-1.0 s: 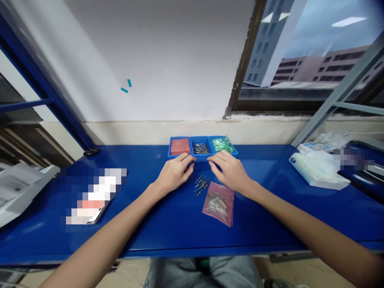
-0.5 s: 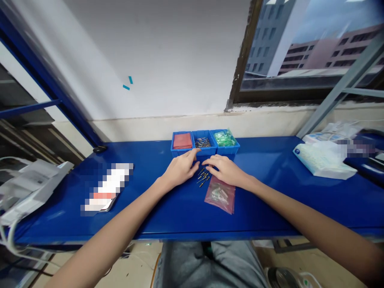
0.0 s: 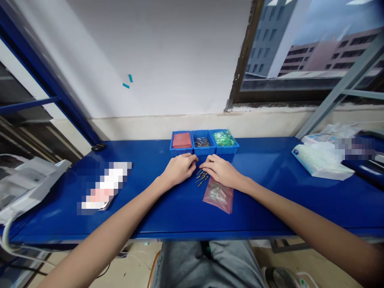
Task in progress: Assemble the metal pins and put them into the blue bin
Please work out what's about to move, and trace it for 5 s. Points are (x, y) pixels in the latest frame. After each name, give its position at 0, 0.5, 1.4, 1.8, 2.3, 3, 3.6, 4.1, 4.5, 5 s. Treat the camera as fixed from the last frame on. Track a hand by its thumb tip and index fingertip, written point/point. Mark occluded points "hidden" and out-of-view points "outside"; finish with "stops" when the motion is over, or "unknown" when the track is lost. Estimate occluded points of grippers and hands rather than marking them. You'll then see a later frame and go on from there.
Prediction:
small metal pin: hidden (204, 165) (203, 158) stops
left hand: (195, 163)/(198, 162) (194, 161)/(197, 161) (200, 159)/(200, 159) (199, 159)/(200, 156) (202, 162)/(203, 158) (199, 160)/(204, 159) (201, 159)/(204, 154) (201, 161)/(205, 153) (200, 161)/(202, 160) (201, 162)/(203, 161)
right hand: (204, 169)/(200, 169) (207, 166)/(206, 169) (207, 161)/(204, 162) (206, 161)/(204, 163) (207, 160)/(206, 166) (205, 162)/(206, 169) (203, 163)/(201, 166) (204, 163)/(204, 169) (204, 163)/(204, 170) (205, 162)/(204, 164)

